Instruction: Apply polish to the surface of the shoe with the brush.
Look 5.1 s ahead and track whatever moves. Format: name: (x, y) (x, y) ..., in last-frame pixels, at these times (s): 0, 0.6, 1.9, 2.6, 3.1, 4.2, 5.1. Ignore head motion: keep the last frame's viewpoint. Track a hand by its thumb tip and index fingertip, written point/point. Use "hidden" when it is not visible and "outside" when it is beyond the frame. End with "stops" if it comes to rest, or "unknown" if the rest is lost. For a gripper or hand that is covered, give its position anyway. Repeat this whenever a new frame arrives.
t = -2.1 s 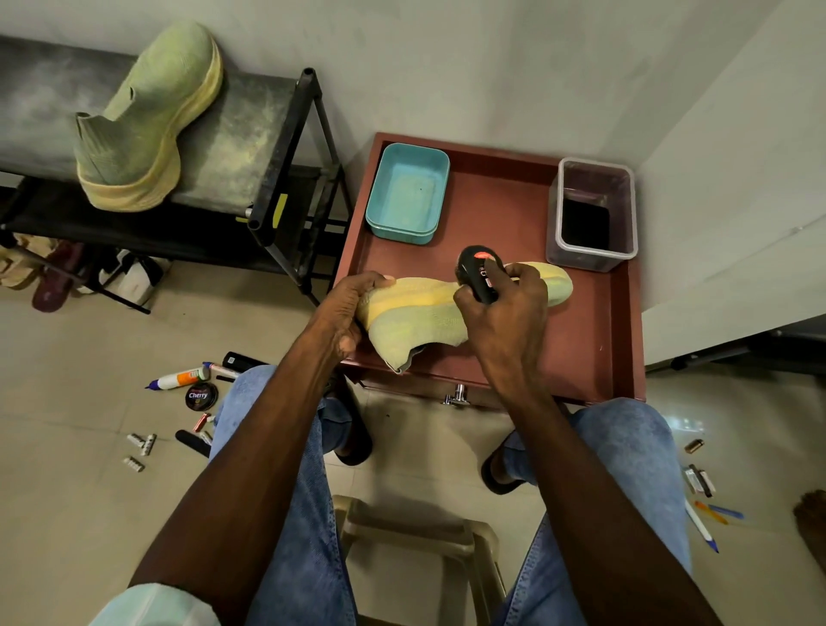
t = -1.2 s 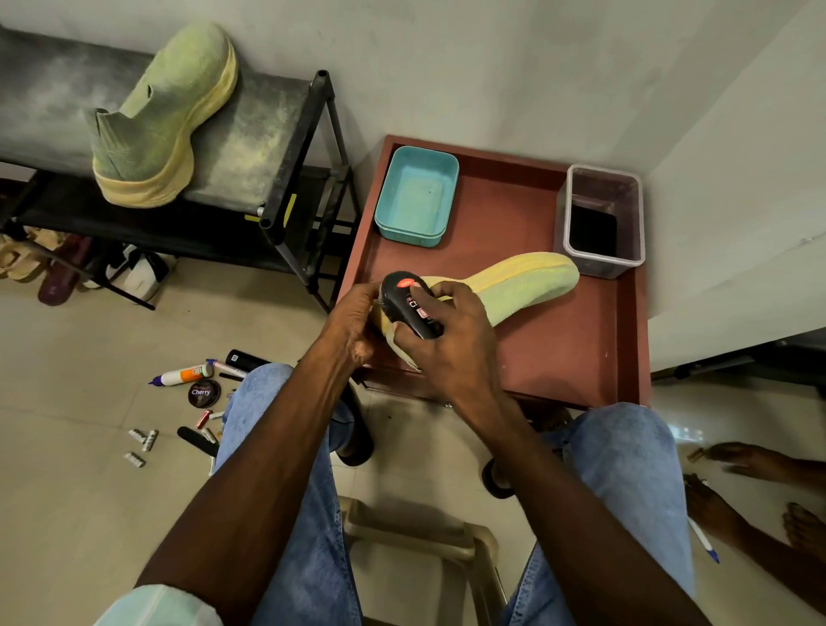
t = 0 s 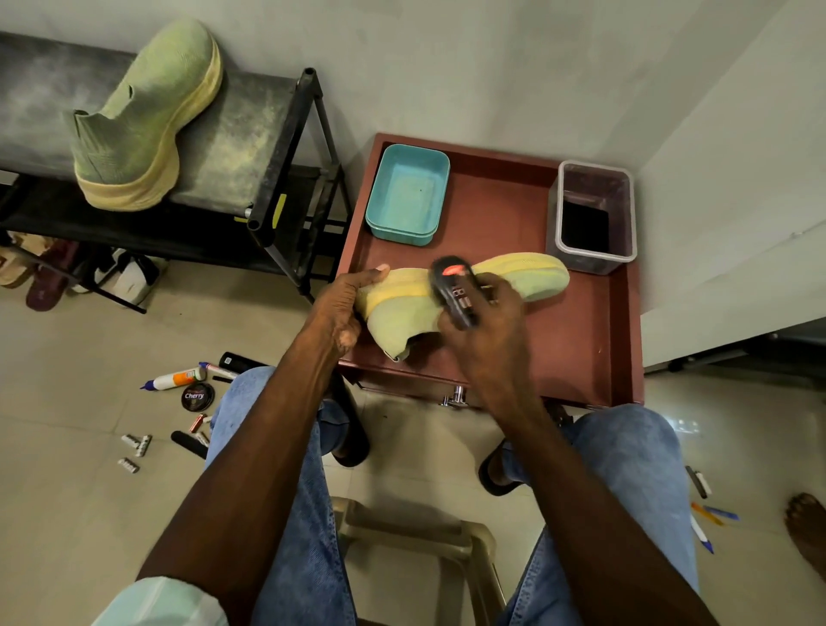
light green slip-on shoe with yellow sole: (432, 301) (444, 287) (463, 275) (454, 316) (413, 329) (408, 313) (462, 297)
black shoe polish brush with red logo: (456, 289) (476, 285) (524, 252) (528, 330) (464, 383) (442, 309) (495, 216)
left hand: (396, 274)/(392, 279) (388, 269)/(387, 275) (382, 275)/(365, 249) (427, 313)/(408, 310) (411, 391)/(394, 364) (358, 325)/(360, 323) (387, 311)/(385, 312)
right hand: (450, 310)/(471, 277) (444, 316)/(464, 284) (526, 250)/(538, 235) (531, 325)/(529, 327) (466, 374)/(466, 374) (432, 330)/(449, 290) (489, 193)/(488, 204)

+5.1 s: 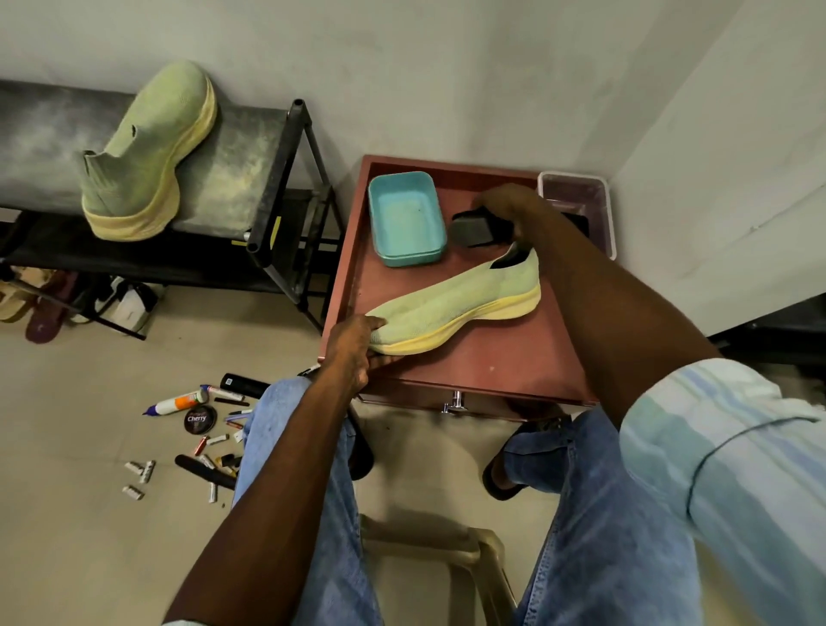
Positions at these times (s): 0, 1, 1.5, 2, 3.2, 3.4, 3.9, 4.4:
light green slip-on shoe with yellow sole: (454, 305) (465, 297) (444, 309) (462, 298) (440, 310) (435, 312) (437, 308) (450, 303)
black shoe polish brush with red logo: (480, 227) (413, 340) (481, 299) (422, 333) (462, 299) (453, 300) (455, 289) (483, 274)
left hand: (384, 322)/(381, 323) (379, 334)/(389, 332) (371, 334)/(383, 332) (381, 326)/(384, 322) (388, 319)/(387, 300) stops
right hand: (473, 206)/(473, 217) (406, 366)/(418, 330) (462, 323)/(478, 296) (420, 359)/(430, 327) (445, 312)/(452, 296) (446, 312)/(455, 297) (443, 312)/(452, 293) (464, 295)/(480, 274)

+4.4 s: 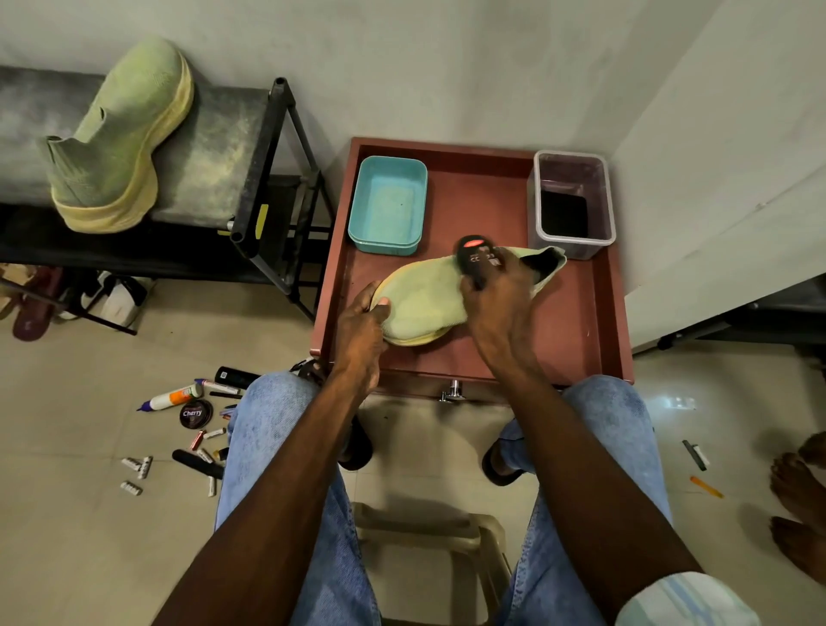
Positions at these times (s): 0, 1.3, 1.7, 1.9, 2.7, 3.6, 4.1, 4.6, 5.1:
light green slip-on shoe with yellow sole: (445, 290) (467, 262) (437, 287) (437, 290) (461, 272) (434, 283) (450, 279) (449, 283) (446, 288)
black shoe polish brush with red logo: (479, 259) (446, 285) (461, 273) (467, 276) (407, 321) (463, 287) (518, 264) (538, 256) (527, 257)
left hand: (385, 305)/(383, 284) (372, 309)/(380, 309) (365, 309)/(373, 312) (362, 310)/(371, 312) (361, 311)/(377, 313) (355, 305)/(367, 313) stops
right hand: (460, 282)/(475, 260) (424, 319)/(438, 286) (439, 309)/(452, 277) (466, 294)/(481, 264) (417, 334)/(426, 300) (448, 311)/(461, 279) (511, 281)/(529, 255) (519, 274)/(541, 248) (503, 283)/(521, 254)

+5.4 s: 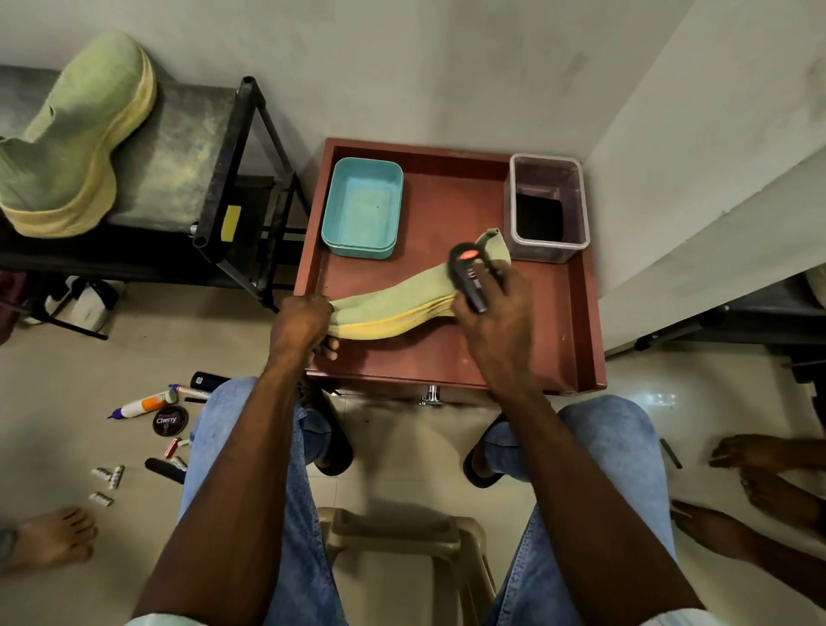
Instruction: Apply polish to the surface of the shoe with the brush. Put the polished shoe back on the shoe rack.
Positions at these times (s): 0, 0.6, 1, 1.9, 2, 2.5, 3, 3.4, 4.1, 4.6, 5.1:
light green slip-on shoe with yellow sole: (419, 297) (421, 299) (416, 297) (417, 297) (412, 295) (416, 296) (420, 295) (421, 299) (397, 348) (382, 349) (378, 344)
black shoe polish brush with red logo: (471, 275) (547, 264) (516, 289) (519, 292) (486, 296) (496, 273) (516, 344) (527, 329) (478, 312) stops
left hand: (323, 308)/(335, 320) (322, 291)/(327, 289) (413, 309)/(398, 289) (468, 323)/(461, 320) (469, 327)/(456, 323) (468, 330)/(442, 319) (466, 327)/(450, 326) (464, 328)/(459, 336) (406, 390)/(394, 402) (386, 390)/(383, 409) (384, 370)/(379, 376)
right hand: (459, 297)/(473, 264) (542, 265)/(556, 256) (520, 285)/(522, 278) (503, 304)/(515, 283) (489, 311)/(499, 285) (487, 292)/(494, 269) (514, 342)/(532, 331) (524, 328)/(536, 323) (461, 331)/(487, 307) (409, 420)/(382, 365) (391, 438)/(384, 370)

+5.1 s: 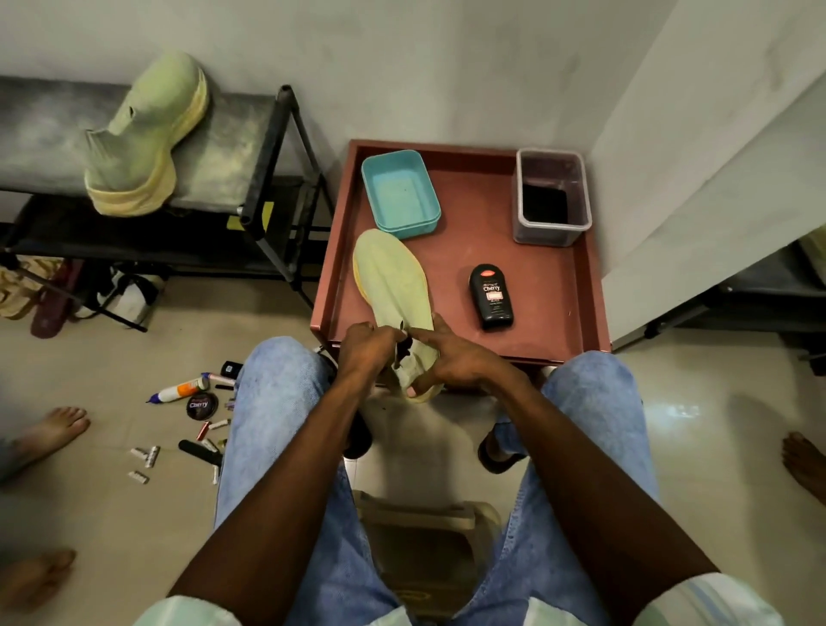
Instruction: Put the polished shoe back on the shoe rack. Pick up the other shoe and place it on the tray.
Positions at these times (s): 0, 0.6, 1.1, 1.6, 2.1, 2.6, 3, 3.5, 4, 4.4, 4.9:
light green slip-on shoe with yellow sole: (398, 306) (390, 281) (265, 117) (225, 121) (208, 111) (219, 114) (205, 137) (220, 137) stops
light green slip-on shoe with yellow sole: (146, 136) (146, 136) (146, 136) (146, 136) (165, 127) (160, 132) (89, 85) (323, 111) (411, 250) (436, 262) (430, 271)
left hand: (403, 333)/(398, 340) (292, 258)/(314, 282) (141, 210)/(153, 220) (84, 203)/(102, 212) (148, 178)/(98, 125) (148, 178)/(91, 150) (49, 104)/(45, 111) (316, 187)/(308, 180) (396, 299)/(383, 285) (420, 312)/(408, 299) (413, 314)/(403, 303)
right hand: (409, 393)/(403, 338) (396, 335)/(402, 304) (217, 156)/(244, 148) (153, 165)/(189, 150) (140, 132)/(159, 85) (132, 105)/(151, 73) (201, 78)/(224, 60) (396, 156)/(410, 145) (497, 292)/(516, 282) (483, 295)/(508, 286) (484, 304)/(517, 287)

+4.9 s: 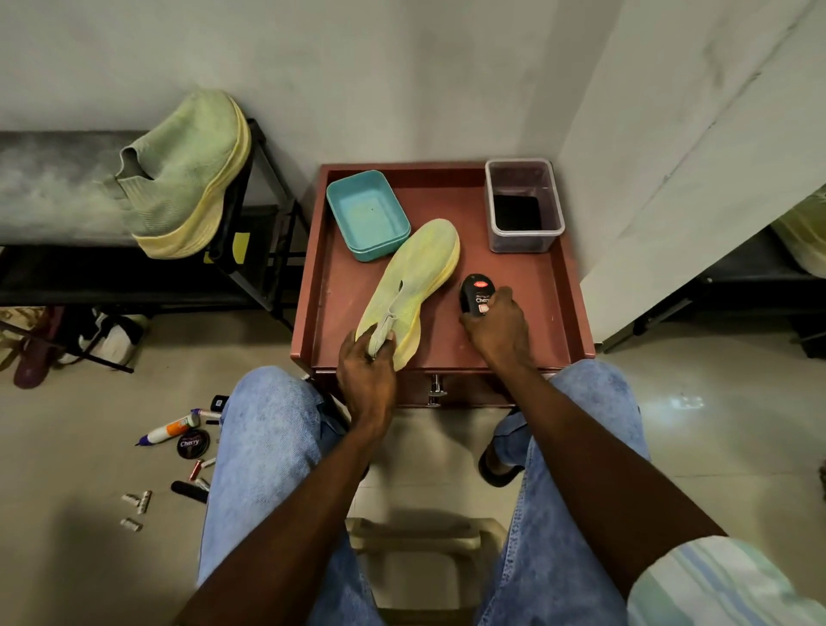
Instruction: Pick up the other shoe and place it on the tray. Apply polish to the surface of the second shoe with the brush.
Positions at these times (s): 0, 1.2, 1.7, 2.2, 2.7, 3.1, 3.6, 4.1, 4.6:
light green slip-on shoe with yellow sole: (409, 288) (401, 300) (387, 282) (412, 285) (407, 280) (415, 283) stops
black shoe polish brush with red logo: (478, 299) (458, 273) (465, 268) (451, 271) (433, 283) (450, 281) (482, 265) (425, 285) (484, 269)
left hand: (392, 333)/(381, 323) (355, 337)/(350, 317) (348, 326)/(337, 315) (371, 304)/(362, 270) (409, 293)/(388, 297) (402, 283)/(391, 294) (396, 280)/(389, 289) (396, 286)/(393, 295) (394, 291)/(394, 299)
right hand: (464, 317)/(495, 297) (451, 294)/(472, 278) (455, 283)/(477, 270) (445, 291)/(462, 269) (442, 298)/(456, 273) (448, 302)/(470, 271) (466, 282)/(488, 261) (431, 302)/(445, 278) (464, 284)/(487, 267)

